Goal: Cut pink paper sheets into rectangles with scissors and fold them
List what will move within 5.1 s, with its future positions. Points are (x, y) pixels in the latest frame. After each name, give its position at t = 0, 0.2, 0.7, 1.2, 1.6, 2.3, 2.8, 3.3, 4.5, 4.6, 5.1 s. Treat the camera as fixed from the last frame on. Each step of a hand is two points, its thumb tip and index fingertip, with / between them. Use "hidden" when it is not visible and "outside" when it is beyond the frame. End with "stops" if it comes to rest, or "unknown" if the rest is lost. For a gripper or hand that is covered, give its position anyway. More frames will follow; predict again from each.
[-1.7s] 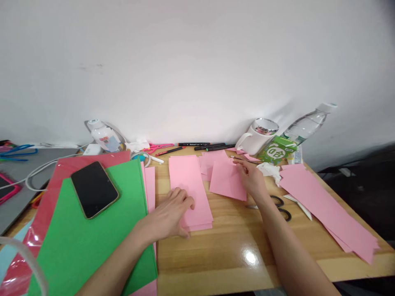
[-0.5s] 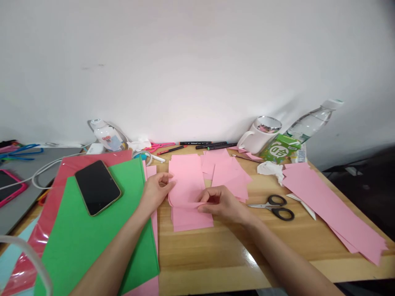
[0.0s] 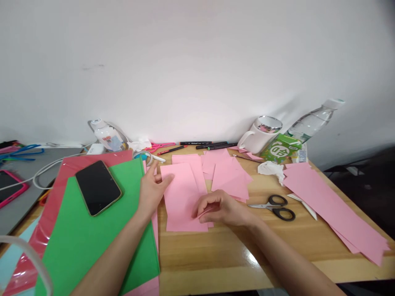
pink paper rectangle: (182, 193) (181, 195) (196, 201) (196, 204) (197, 205) (198, 205) (197, 202) (196, 196) (199, 228) (197, 218) (195, 189)
left hand: (176, 176)/(165, 162) (180, 180)/(177, 179) (187, 179)/(194, 191) (194, 190)/(192, 194) (191, 185)/(189, 191) (190, 185)/(189, 194) (188, 183)/(186, 192) (183, 180)/(185, 179) (200, 198)/(202, 207) (193, 187)/(196, 195) (195, 189)/(190, 180)
right hand: (200, 223)/(200, 220) (204, 227)/(200, 224) (205, 187)/(207, 188) (205, 188)/(203, 186) (205, 190)/(204, 185) (205, 191)/(205, 185) (207, 187)/(207, 177) (213, 183)/(213, 178) (203, 206)/(204, 210) (205, 197)/(206, 203) (211, 182)/(210, 187)

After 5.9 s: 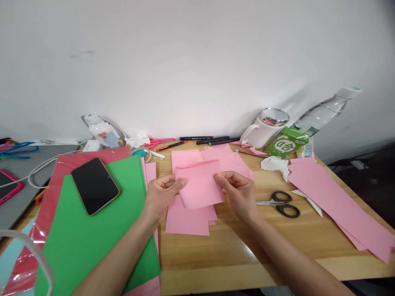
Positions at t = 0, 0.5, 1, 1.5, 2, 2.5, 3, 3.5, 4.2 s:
pink paper rectangle: (199, 185) (205, 181) (198, 181) (198, 181) (199, 179) (209, 230) (217, 219) (246, 170) (238, 172)
pink paper rectangle: (188, 218) (188, 218) (188, 218) (188, 218) (188, 218) (188, 218) (188, 218) (188, 218) (187, 191)
left hand: (188, 181)/(184, 189) (188, 191)/(185, 207) (188, 192)/(193, 185) (190, 193)/(193, 187) (190, 193)/(198, 194) (206, 208)/(190, 222) (207, 205)/(181, 210) (196, 198)/(198, 203) (182, 232)/(188, 220)
right hand: (216, 177)/(215, 180) (218, 177)/(217, 177) (203, 200)/(196, 202) (203, 195)/(204, 201) (208, 199)/(216, 179) (208, 190)/(208, 201) (212, 184)/(220, 196) (253, 153)/(248, 158) (209, 190)/(207, 183)

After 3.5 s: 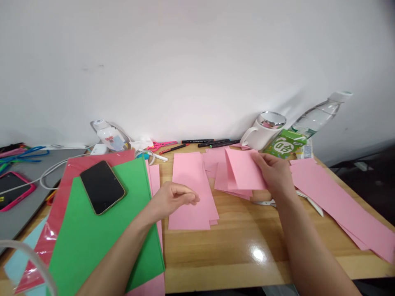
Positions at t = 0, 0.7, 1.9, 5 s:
pink paper rectangle: (189, 187) (189, 191) (194, 195) (200, 196)
left hand: (198, 197)/(200, 202) (185, 230)/(192, 218) (184, 180)/(186, 167) unknown
right hand: (253, 154)/(248, 159) (211, 190)/(209, 183) (209, 189)/(206, 188) (212, 183)/(211, 182)

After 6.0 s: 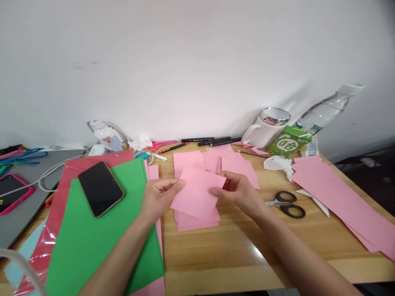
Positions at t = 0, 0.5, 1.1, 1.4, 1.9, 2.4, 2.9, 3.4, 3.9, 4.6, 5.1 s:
pink paper rectangle: (197, 192) (201, 190) (201, 190) (198, 187) (195, 183) (195, 179) (207, 219) (204, 236) (203, 223) (243, 175) (240, 172)
pink paper rectangle: (197, 221) (197, 221) (197, 221) (197, 221) (197, 221) (197, 221) (197, 221) (197, 221) (197, 221) (197, 221) (192, 191)
left hand: (186, 184)/(187, 189) (184, 184)/(186, 184) (184, 183)/(185, 184) (182, 181)/(184, 185) (178, 178)/(181, 182) (180, 178)/(181, 180) (196, 201)/(198, 207) (202, 207)/(179, 209) (195, 197)/(196, 206) (197, 207)/(198, 195) (197, 223)/(199, 211)
right hand: (210, 192)/(211, 186) (218, 179)/(224, 186) (214, 184)/(212, 183) (213, 183)/(220, 195) (208, 188)/(219, 199) (211, 180)/(218, 191) (210, 192)/(212, 200) (209, 205)/(213, 214) (212, 186)/(209, 189) (248, 157)/(246, 153) (210, 219)/(204, 203)

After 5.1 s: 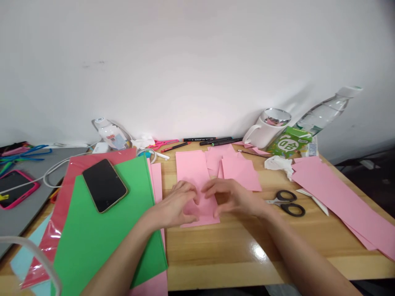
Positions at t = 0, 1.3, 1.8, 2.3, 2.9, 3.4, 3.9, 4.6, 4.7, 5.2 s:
pink paper rectangle: (196, 186) (200, 198) (201, 198) (201, 199) (203, 198) (203, 197) (204, 197) (204, 197) (204, 197) (207, 191)
left hand: (199, 219)/(201, 208) (193, 181)/(199, 188) (194, 182)/(194, 188) (194, 182)/(194, 189) (193, 182)/(191, 191) (194, 181)/(192, 190) (194, 181)/(192, 190) (192, 181)/(190, 192) (193, 181)/(191, 192) (183, 171)/(195, 173)
right hand: (213, 215)/(206, 200) (208, 188)/(208, 185) (209, 189)/(207, 185) (210, 188)/(209, 185) (210, 188)/(208, 184) (210, 187)/(209, 184) (210, 187)/(209, 184) (211, 186)/(210, 183) (211, 186)/(210, 182) (213, 182)/(216, 193)

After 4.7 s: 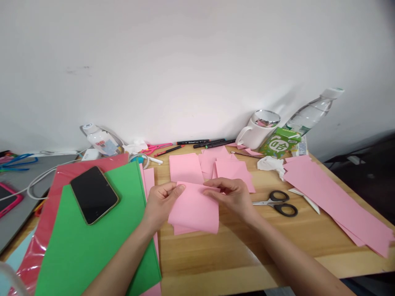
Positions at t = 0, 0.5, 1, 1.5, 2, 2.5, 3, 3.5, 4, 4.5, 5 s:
pink paper rectangle: (194, 207) (195, 201) (197, 187) (202, 182) (195, 185) (196, 184) (196, 182) (194, 182) (197, 182) (199, 182) (198, 190)
left hand: (186, 188)/(185, 198) (175, 178)/(188, 179) (193, 191)/(193, 188) (188, 192)/(185, 205) (185, 197)/(192, 192) (188, 196)/(194, 191) (187, 195)/(194, 190) (181, 193)/(191, 187) (191, 193)/(197, 188) (189, 189)/(195, 185) (187, 194)/(182, 177)
right hand: (204, 191)/(203, 187) (206, 187)/(209, 199) (211, 181)/(212, 191) (215, 179)/(215, 189) (198, 203)/(192, 202) (199, 198)/(195, 202) (201, 196)/(198, 198) (202, 193)/(197, 192) (211, 194)/(201, 194) (216, 190)/(207, 191) (219, 186)/(214, 184)

